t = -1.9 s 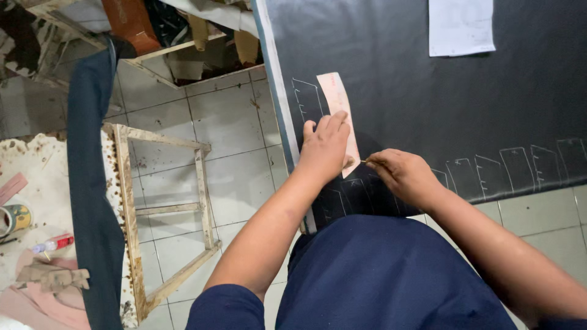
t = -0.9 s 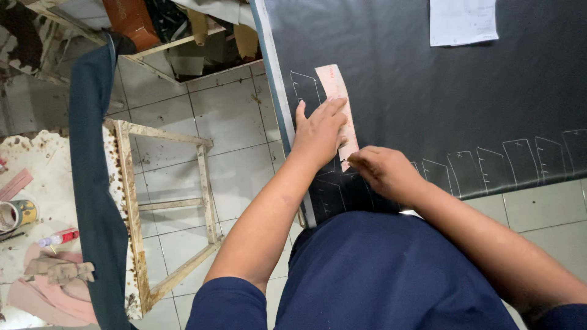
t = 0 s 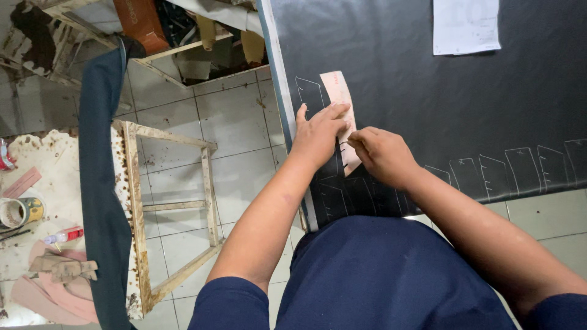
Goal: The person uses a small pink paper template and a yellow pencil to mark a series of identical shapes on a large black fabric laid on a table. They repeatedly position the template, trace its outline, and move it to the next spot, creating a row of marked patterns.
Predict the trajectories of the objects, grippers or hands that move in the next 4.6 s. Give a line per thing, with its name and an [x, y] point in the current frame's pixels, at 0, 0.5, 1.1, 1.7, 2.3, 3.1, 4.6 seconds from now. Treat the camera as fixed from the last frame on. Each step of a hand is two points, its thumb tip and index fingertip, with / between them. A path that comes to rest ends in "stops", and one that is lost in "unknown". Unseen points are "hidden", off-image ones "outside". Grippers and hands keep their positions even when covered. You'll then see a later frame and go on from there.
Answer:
pink paper template: [346, 122] [344, 120] [352, 116] [353, 109] [409, 74] [386, 120] [381, 119]
yellow pencil: [351, 142] [363, 126] [376, 109] [405, 85] [446, 52] [411, 137] [405, 137]
left hand: [339, 129]/[347, 130] [337, 135]/[344, 124] [351, 134]/[345, 102] [355, 132]/[344, 91] [344, 124]/[325, 96] [380, 154]/[376, 124] [379, 153]/[379, 136]
right hand: [352, 144]/[351, 139] [358, 129]/[357, 126] [366, 114]/[366, 108] [352, 85]/[349, 49] [443, 60]/[448, 55] [406, 156]/[401, 130] [400, 158]/[396, 131]

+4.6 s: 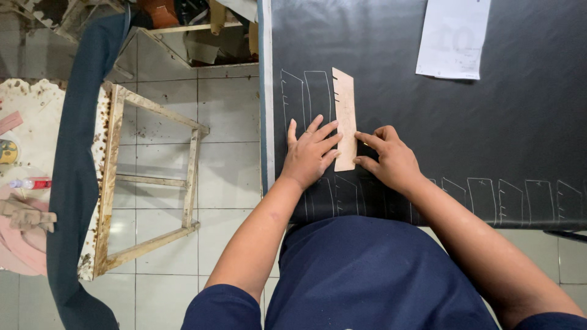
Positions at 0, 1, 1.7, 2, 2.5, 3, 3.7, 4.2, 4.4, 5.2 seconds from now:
pink paper template: [345, 120] [344, 116] [338, 114] [338, 111] [337, 108] [335, 106] [340, 111] [342, 117] stops
yellow pencil: [365, 142] [340, 125] [333, 93] [329, 77] [326, 66] [325, 51] [353, 110] [356, 169] [349, 170] [363, 139]
left hand: [338, 153]/[341, 136] [354, 155]/[340, 133] [346, 151]/[341, 143] [345, 147]/[341, 138] [345, 144]/[341, 137] [343, 140]/[340, 133] [341, 149]/[343, 135] [347, 157]/[345, 121] [344, 150]/[342, 124] [337, 132]/[345, 122]
right hand: [357, 161]/[358, 134] [335, 119]/[339, 117] [333, 92]/[336, 91] [328, 80]/[330, 77] [326, 63]/[327, 60] [325, 50]/[326, 48] [354, 110]/[356, 107] [359, 175]/[357, 170] [350, 174]/[347, 169] [365, 134]/[362, 140]

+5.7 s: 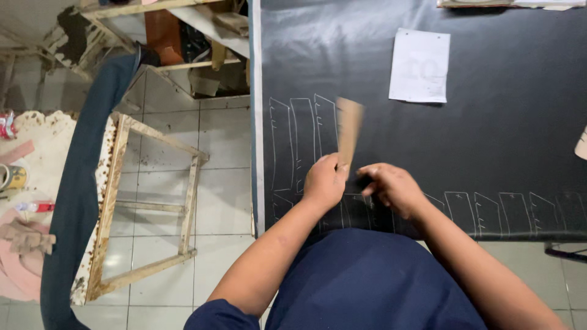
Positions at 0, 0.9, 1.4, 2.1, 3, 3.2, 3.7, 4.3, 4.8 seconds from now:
yellow pencil: [354, 156] [379, 159] [372, 167] [371, 166] [366, 164] [366, 160] [346, 147] [338, 104] [341, 84]
left hand: [346, 165]/[344, 158] [351, 177]/[348, 142] [347, 176]/[346, 142] [346, 175]/[345, 141] [346, 173]/[346, 141] [343, 173]/[352, 161] [355, 171]/[350, 148] [354, 170]/[350, 160] [353, 164]/[349, 153]
right hand: [374, 167]/[361, 172] [367, 166]/[369, 155] [364, 180]/[364, 155] [363, 179]/[363, 154] [362, 178]/[363, 155] [363, 168]/[362, 153] [344, 139]/[347, 138] [337, 103]/[338, 104] [341, 83]/[343, 82]

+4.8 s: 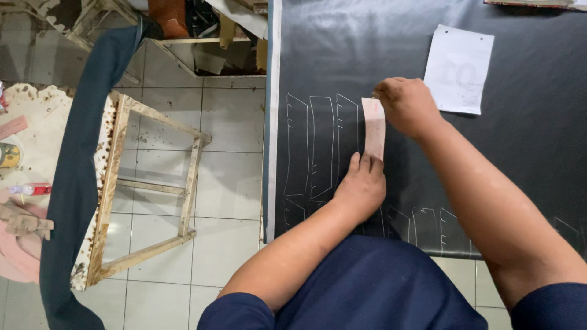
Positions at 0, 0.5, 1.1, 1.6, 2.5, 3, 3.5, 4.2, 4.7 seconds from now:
yellow pencil: [376, 93] [394, 138] [393, 197] [375, 206] [378, 176] [390, 166] [447, 183] [530, 209] [485, 189]
left hand: [379, 183]/[375, 168] [375, 179]/[379, 168] [369, 178]/[375, 172] [370, 174]/[374, 167] [366, 161]/[372, 164] [363, 161]/[374, 160] [342, 188]/[338, 165] [366, 177]/[362, 149] [386, 196]/[376, 168]
right hand: [376, 93]/[377, 91] [395, 138]/[394, 136] [397, 201]/[396, 194] [376, 209]/[376, 203] [380, 179]/[378, 175] [384, 167]/[389, 167] [507, 208]/[517, 191] [525, 210]/[539, 197] [484, 193]/[489, 170]

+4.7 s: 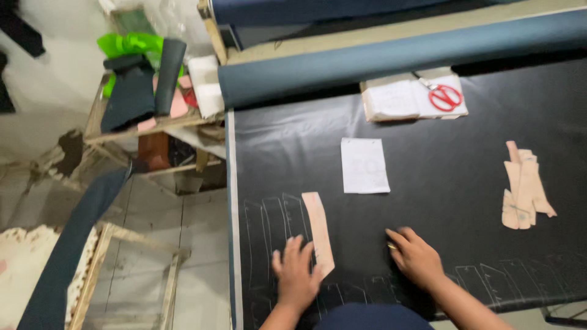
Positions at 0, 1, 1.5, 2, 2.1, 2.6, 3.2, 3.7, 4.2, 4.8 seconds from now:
pink paper template: [319, 235] [343, 245] [341, 232] [340, 231] [340, 231] [340, 232] [339, 232] [339, 228] stops
yellow pencil: [392, 246] [381, 243] [359, 254] [365, 252] [365, 252] [365, 254] [364, 255] [337, 219] [330, 226] [326, 206]
left hand: [321, 267]/[309, 245] [321, 237]/[322, 234] [337, 263]/[333, 237] [338, 262]/[333, 236] [338, 261]/[333, 236] [338, 263]/[334, 237] [338, 262]/[333, 237] [348, 253]/[338, 240] [347, 253]/[337, 243] [344, 252]/[342, 243]
right hand: [392, 249]/[389, 231] [366, 252]/[362, 258] [354, 253]/[356, 246] [355, 261]/[354, 244] [355, 261]/[353, 244] [356, 263]/[353, 245] [355, 264]/[353, 246] [336, 221]/[338, 218] [327, 230]/[328, 228] [326, 208]/[326, 206]

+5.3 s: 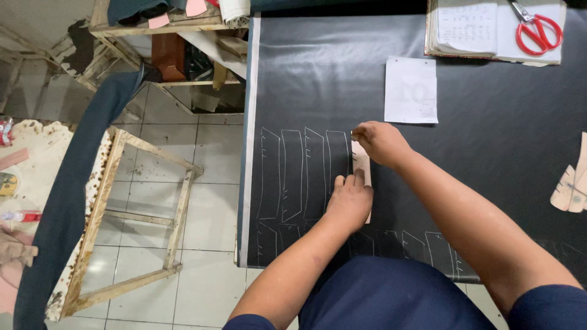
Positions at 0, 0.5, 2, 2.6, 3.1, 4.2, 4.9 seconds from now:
pink paper template: [362, 173] [362, 172] [364, 182] [364, 179] [368, 177] [392, 180] [392, 178]
yellow pencil: [356, 134] [356, 122] [374, 228] [363, 187] [398, 191] [409, 197] [408, 196]
left hand: [362, 201]/[363, 194] [363, 194]/[365, 186] [357, 209]/[363, 181] [355, 180]/[364, 177] [370, 195]/[358, 183] [383, 211]/[384, 172] [383, 210]/[384, 170]
right hand: [354, 137]/[354, 133] [353, 126]/[353, 124] [373, 233]/[371, 227] [362, 191]/[360, 187] [395, 198]/[382, 201] [402, 202]/[403, 191] [400, 203]/[402, 189]

